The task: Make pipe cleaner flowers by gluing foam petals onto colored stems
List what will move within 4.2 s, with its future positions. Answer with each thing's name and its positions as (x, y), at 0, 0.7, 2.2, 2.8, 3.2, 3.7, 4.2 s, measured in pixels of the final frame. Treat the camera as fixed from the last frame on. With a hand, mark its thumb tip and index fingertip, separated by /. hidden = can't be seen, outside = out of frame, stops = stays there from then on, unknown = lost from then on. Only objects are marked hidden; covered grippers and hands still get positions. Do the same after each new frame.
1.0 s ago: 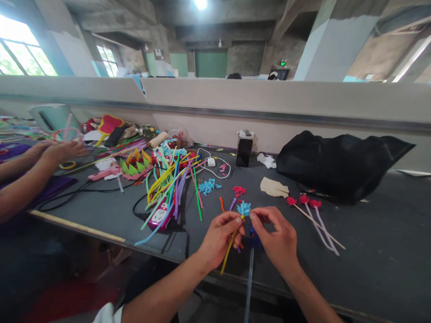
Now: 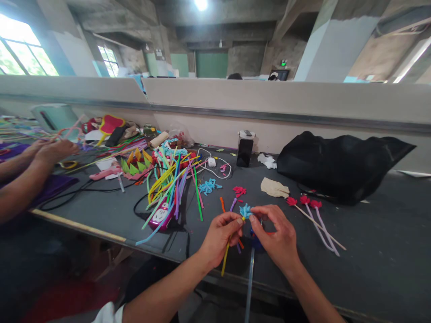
blue flower with yellow stem: (240, 224) (242, 228) (231, 217) (237, 218) (243, 215) (255, 211) (262, 214)
left hand: (244, 220)/(243, 225) (248, 224)/(248, 227) (232, 210)/(236, 214) (237, 212)/(235, 209) (245, 211)/(242, 211) (257, 204)/(253, 204) (266, 215)/(262, 211)
right hand: (253, 218)/(253, 215) (256, 217)/(255, 223) (243, 220)/(240, 218) (238, 224)/(235, 225) (247, 222)/(243, 223) (259, 218)/(254, 218) (265, 227)/(260, 225)

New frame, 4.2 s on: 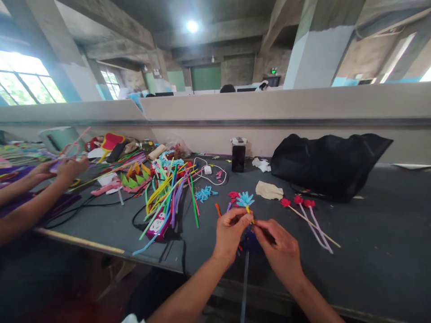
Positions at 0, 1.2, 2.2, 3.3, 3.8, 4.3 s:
blue flower with yellow stem: (251, 217) (244, 225) stops
bunch of red pipe cleaner flowers: (307, 217) (288, 222) (292, 210) (285, 210) (275, 216) (268, 214)
left hand: (253, 217)/(251, 214) (242, 221)/(243, 221) (244, 224)/(243, 223) (245, 225)/(245, 224) stops
right hand: (254, 229)/(250, 228) (289, 224)/(288, 223) (291, 223)/(291, 228) (287, 224)/(286, 231) (282, 227)/(279, 232) (279, 228)/(277, 227)

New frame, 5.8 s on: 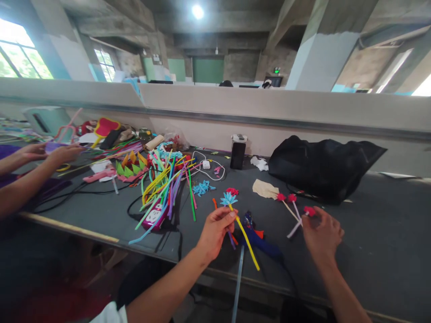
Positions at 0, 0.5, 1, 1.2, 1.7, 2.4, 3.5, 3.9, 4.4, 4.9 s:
blue flower with yellow stem: (237, 218) (235, 217) (266, 207) stops
bunch of red pipe cleaner flowers: (296, 212) (282, 211) stops
purple pipe cleaner: (230, 237) (230, 237) (230, 237) (230, 237) (230, 237) (222, 226) (244, 219) (256, 210) (221, 242) (223, 237)
left hand: (235, 214)/(235, 213) (235, 213)/(235, 212) (229, 210)/(221, 224) (225, 208)/(217, 225) (199, 197)/(200, 212) (225, 197)/(221, 200) (249, 224)/(249, 237) (232, 218)/(233, 227) (243, 221)/(242, 223) (242, 223)/(240, 233)
right hand: (303, 215)/(310, 209) (241, 232)/(238, 234) (269, 211)/(266, 214) (272, 215)/(270, 218) (279, 217)/(277, 218) (250, 219)/(250, 218) (257, 208)/(255, 209) (288, 198)/(286, 204) (243, 217)/(241, 217) (242, 217)/(242, 221)

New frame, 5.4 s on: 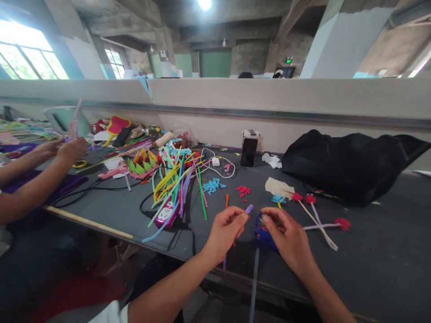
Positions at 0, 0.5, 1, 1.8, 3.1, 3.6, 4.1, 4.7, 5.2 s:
purple pipe cleaner: (234, 231) (222, 225) (222, 223) (227, 226) (224, 228) (225, 228) (224, 227) (215, 222) (212, 220)
blue hot glue gun: (264, 237) (266, 239) (287, 227) (291, 217) (284, 221) (286, 220) (284, 220) (258, 234) (258, 235)
left hand: (249, 214)/(248, 221) (234, 205)/(236, 210) (233, 202)/(235, 207) (240, 205)/(239, 210) (239, 207)/(239, 212) (241, 208)/(240, 211) (237, 206)/(237, 209) (227, 200)/(230, 204) (225, 198)/(228, 201)
right hand: (265, 218)/(263, 214) (278, 250)/(269, 231) (287, 232)/(284, 228) (289, 230)/(276, 231) (279, 236)/(273, 237) (280, 234)/(276, 242) (277, 232)/(276, 223) (263, 238)/(261, 225) (244, 200)/(245, 204)

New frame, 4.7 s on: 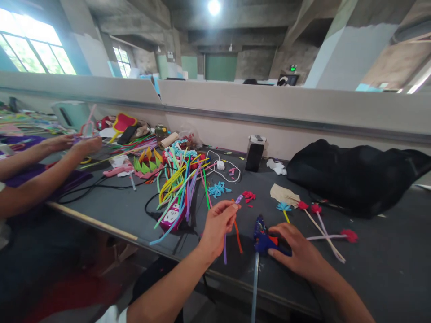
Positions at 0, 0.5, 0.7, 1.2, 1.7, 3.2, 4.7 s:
purple pipe cleaner: (227, 227) (224, 225) (226, 227) (233, 233) (239, 237) (241, 238) (225, 225)
small red petal: hidden hidden (250, 201) (267, 208) (263, 210) (262, 213) (253, 197)
left hand: (238, 206)/(240, 209) (236, 203)/(237, 207) (239, 206)/(241, 209) (246, 212)/(247, 215) (254, 215)/(254, 220) (257, 223)/(259, 223) (232, 201)/(233, 203)
right hand: (271, 245)/(268, 232) (250, 205)/(250, 209) (252, 205)/(253, 210) (269, 206)/(268, 206) (267, 210)/(266, 207) (267, 211)/(265, 215) (256, 198)/(255, 201)

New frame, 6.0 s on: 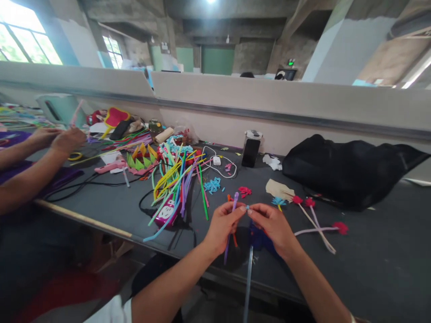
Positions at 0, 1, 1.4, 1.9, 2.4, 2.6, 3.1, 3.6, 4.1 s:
small blue petal: (248, 208) (246, 209) (253, 208) (255, 209) (254, 209) (254, 210) (254, 212) (251, 206) (233, 193)
left hand: (245, 208)/(245, 208) (246, 211)/(242, 213) (247, 208)/(249, 214) (250, 214)/(252, 215) (249, 216)/(255, 216) (250, 217)/(256, 216) (251, 219)/(257, 218) (250, 215)/(251, 218) (235, 203)/(235, 205)
right hand: (248, 211)/(246, 213) (251, 213)/(246, 213) (259, 209)/(258, 210) (260, 209)/(258, 212) (260, 209)/(257, 212) (261, 209)/(258, 212) (262, 210)/(260, 214) (267, 205)/(263, 205) (264, 239)/(264, 227)

